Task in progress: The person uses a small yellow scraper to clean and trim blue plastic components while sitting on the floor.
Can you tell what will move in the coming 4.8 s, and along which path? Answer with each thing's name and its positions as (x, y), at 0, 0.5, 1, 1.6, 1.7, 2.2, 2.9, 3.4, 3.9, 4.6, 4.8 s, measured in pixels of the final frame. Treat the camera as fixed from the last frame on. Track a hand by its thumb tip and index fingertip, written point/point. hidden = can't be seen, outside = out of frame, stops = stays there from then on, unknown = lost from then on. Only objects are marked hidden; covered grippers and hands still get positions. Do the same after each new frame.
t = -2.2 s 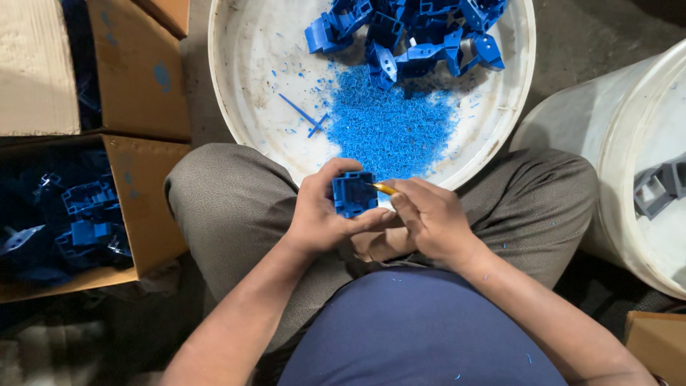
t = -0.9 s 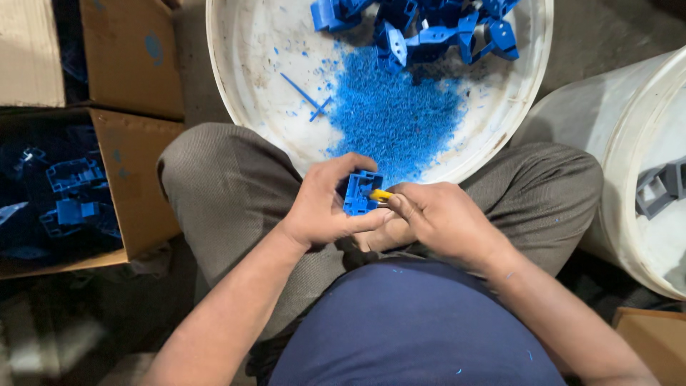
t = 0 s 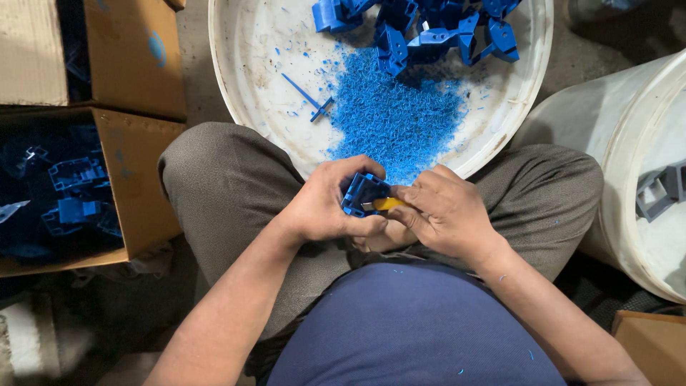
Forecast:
yellow utility knife: (388, 204) (388, 204) (384, 194) (394, 200) (391, 201) (454, 209) (451, 225) (443, 244) (444, 244) (477, 231) (470, 235)
blue plastic housing: (366, 195) (365, 196) (363, 187) (369, 196) (369, 196) (393, 220) (409, 229) (413, 239) (411, 237) (404, 232) (404, 233)
left hand: (380, 223)/(379, 184) (387, 228)/(382, 182) (386, 218)/(379, 171) (390, 234)/(382, 176) (391, 234)/(382, 177) (420, 258)/(402, 200) (430, 265)/(426, 207) (423, 278)/(435, 226) (419, 276)/(433, 225) (418, 269)/(423, 219) (417, 269)/(422, 219)
right hand: (391, 214)/(394, 192) (389, 214)/(392, 194) (389, 202)/(390, 188) (400, 205)/(405, 195) (398, 208)/(404, 201) (438, 240)/(434, 203) (452, 233)/(450, 215) (449, 255)/(445, 230) (449, 256)/(445, 231) (483, 254)/(461, 229) (479, 257)/(456, 239)

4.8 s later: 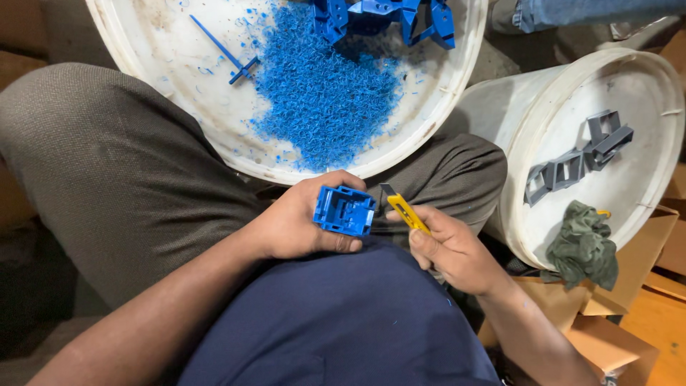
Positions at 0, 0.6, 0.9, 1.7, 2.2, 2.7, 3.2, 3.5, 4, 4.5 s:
yellow utility knife: (408, 214) (394, 231) (387, 225) (387, 226) (384, 227) (393, 217) (387, 226) (389, 233) (377, 217) (394, 135)
blue plastic housing: (344, 211) (353, 215) (353, 217) (354, 219) (354, 220) (353, 214) (356, 216) (355, 220) (341, 204) (352, 146)
left hand: (358, 251)/(364, 197) (364, 257)/(376, 202) (363, 257)/(377, 204) (362, 260)/(378, 207) (364, 261)/(378, 208) (370, 254)/(377, 198) (368, 256)/(375, 203) (366, 262)/(377, 211) (358, 236)/(369, 181) (358, 154)/(370, 128)
right hand: (416, 237)/(395, 218) (408, 243)/(395, 214) (401, 240)/(394, 211) (403, 240)/(393, 211) (399, 241)/(393, 213) (399, 228)/(399, 209) (400, 236)/(406, 226) (401, 245)/(409, 235) (398, 233)/(406, 235) (368, 168)/(371, 126)

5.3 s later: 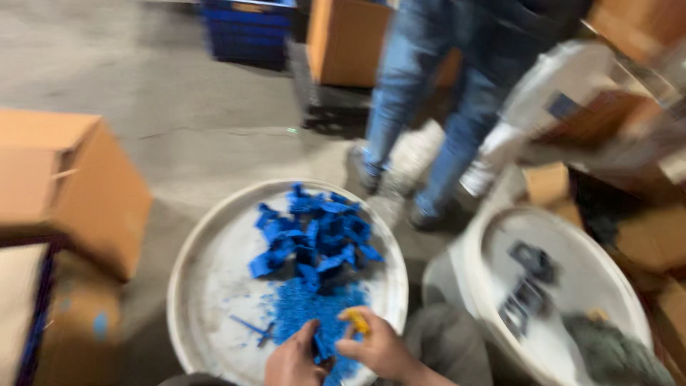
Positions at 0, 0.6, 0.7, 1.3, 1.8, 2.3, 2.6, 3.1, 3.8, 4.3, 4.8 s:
yellow utility knife: (357, 322) (344, 295) (326, 308) (345, 303) (351, 310) (336, 325) (341, 323) (350, 321) (344, 335) (337, 332) (331, 328)
blue plastic housing: (322, 348) (310, 311) (294, 316) (309, 318) (305, 318) (302, 319) (299, 316) (319, 330) (321, 340) (310, 347) (298, 350)
left hand: (329, 361)/(316, 319) (290, 309)/(295, 295) (289, 304)/(292, 296) (315, 306)/(315, 301) (313, 307)/(310, 300) (308, 306)/(298, 296) (304, 305)/(294, 296) (323, 314)/(322, 310) (327, 322)/(325, 320) (310, 335)/(312, 331) (290, 329)/(290, 326)
right hand: (338, 350)/(339, 318) (322, 321)/(325, 300) (308, 334)/(312, 304) (332, 324)/(325, 320) (355, 317)/(342, 306) (337, 324)/(340, 329) (332, 350)/(335, 353) (336, 334)/(341, 320) (322, 345)/(344, 337) (310, 358)/(312, 343) (314, 335)/(314, 332)

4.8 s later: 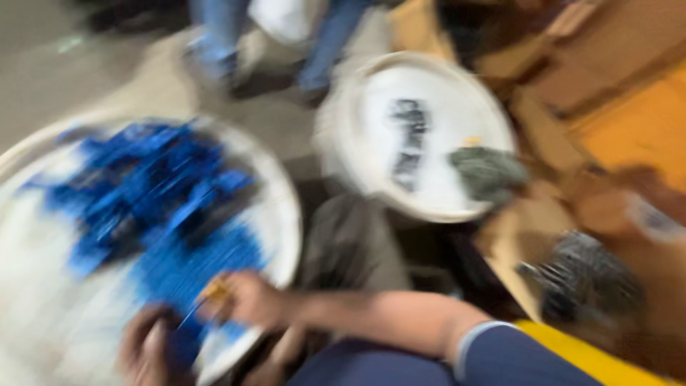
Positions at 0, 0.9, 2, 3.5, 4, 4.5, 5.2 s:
yellow utility knife: (217, 292) (230, 291) (279, 272) (246, 270) (212, 282) (209, 288) (205, 297)
blue plastic housing: (182, 335) (191, 312) outside hidden hidden hidden hidden
blue plastic housing: (91, 255) (91, 255) (91, 255) (76, 279) (175, 329) (183, 309) (196, 316)
left hand: (158, 322)/(160, 314) (119, 292)/(164, 286) outside (67, 264)/(50, 275) (147, 302)/(162, 299) (150, 286)/(162, 283) (174, 288)/(171, 277)
right hand: (194, 312)/(196, 304) (204, 326)/(240, 291) (269, 273)/(254, 258) (240, 274)/(226, 270) (196, 308)/(192, 286) (189, 295)/(186, 296) (207, 354)/(198, 299)

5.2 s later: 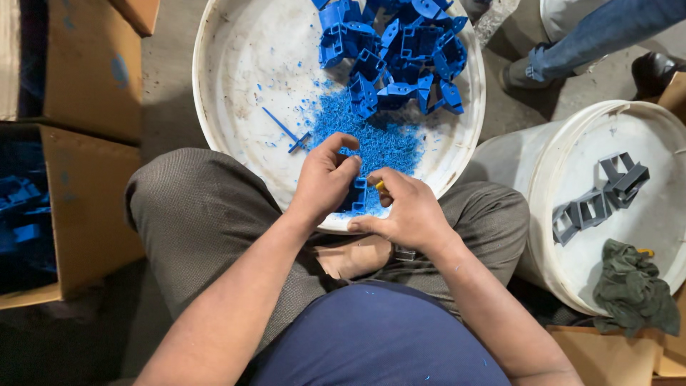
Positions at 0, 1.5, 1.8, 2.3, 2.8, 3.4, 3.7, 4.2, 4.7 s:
yellow utility knife: (381, 187) (369, 205) (367, 213) (377, 192) (394, 182) (390, 184) stops
blue plastic housing: (355, 194) (353, 202) (353, 201) (351, 188) (372, 186) (374, 190) (372, 191) stops
left hand: (358, 160)/(359, 150) (356, 165)/(353, 158) (354, 163)/(351, 157) (343, 151)/(342, 151) (353, 153)/(362, 173) (357, 157)/(363, 176) (358, 156)/(361, 178) stops
right hand: (351, 228)/(371, 183) (339, 227)/(375, 212) (339, 225)/(376, 219) (343, 219)/(368, 192) (362, 202)/(385, 182) (359, 206)/(389, 189) stops

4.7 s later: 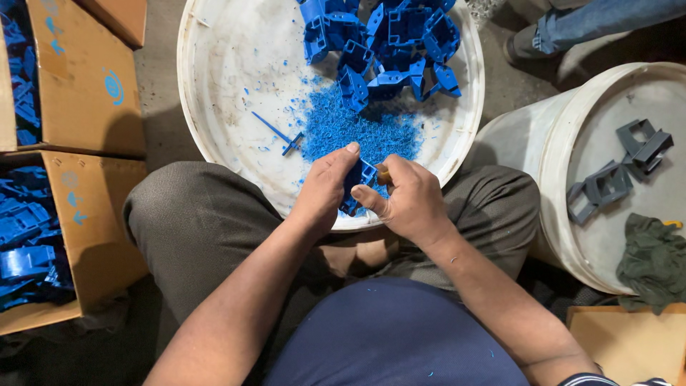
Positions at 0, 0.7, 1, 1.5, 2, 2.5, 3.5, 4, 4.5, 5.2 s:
blue plastic housing: (359, 182) (360, 183) (361, 182) (361, 183) (355, 172) (355, 173) (358, 160) (358, 159) (358, 157) (354, 182)
left hand: (352, 146)/(354, 169) (355, 147)/(354, 175) (352, 148)/(354, 175) (352, 148)/(348, 177) (328, 140)/(345, 166) (329, 139)/(341, 168) (343, 166)/(346, 163) (346, 167)/(348, 165) (348, 162)/(348, 161) (350, 144)/(354, 168)
right hand: (351, 197)/(386, 181) (351, 195)/(385, 191) (348, 202)/(384, 183) (352, 199)/(387, 193) (351, 195)/(384, 175) (351, 192)/(377, 183) (351, 191)/(384, 182) (352, 188)/(382, 186) (355, 184)/(382, 190) (344, 221)/(377, 179)

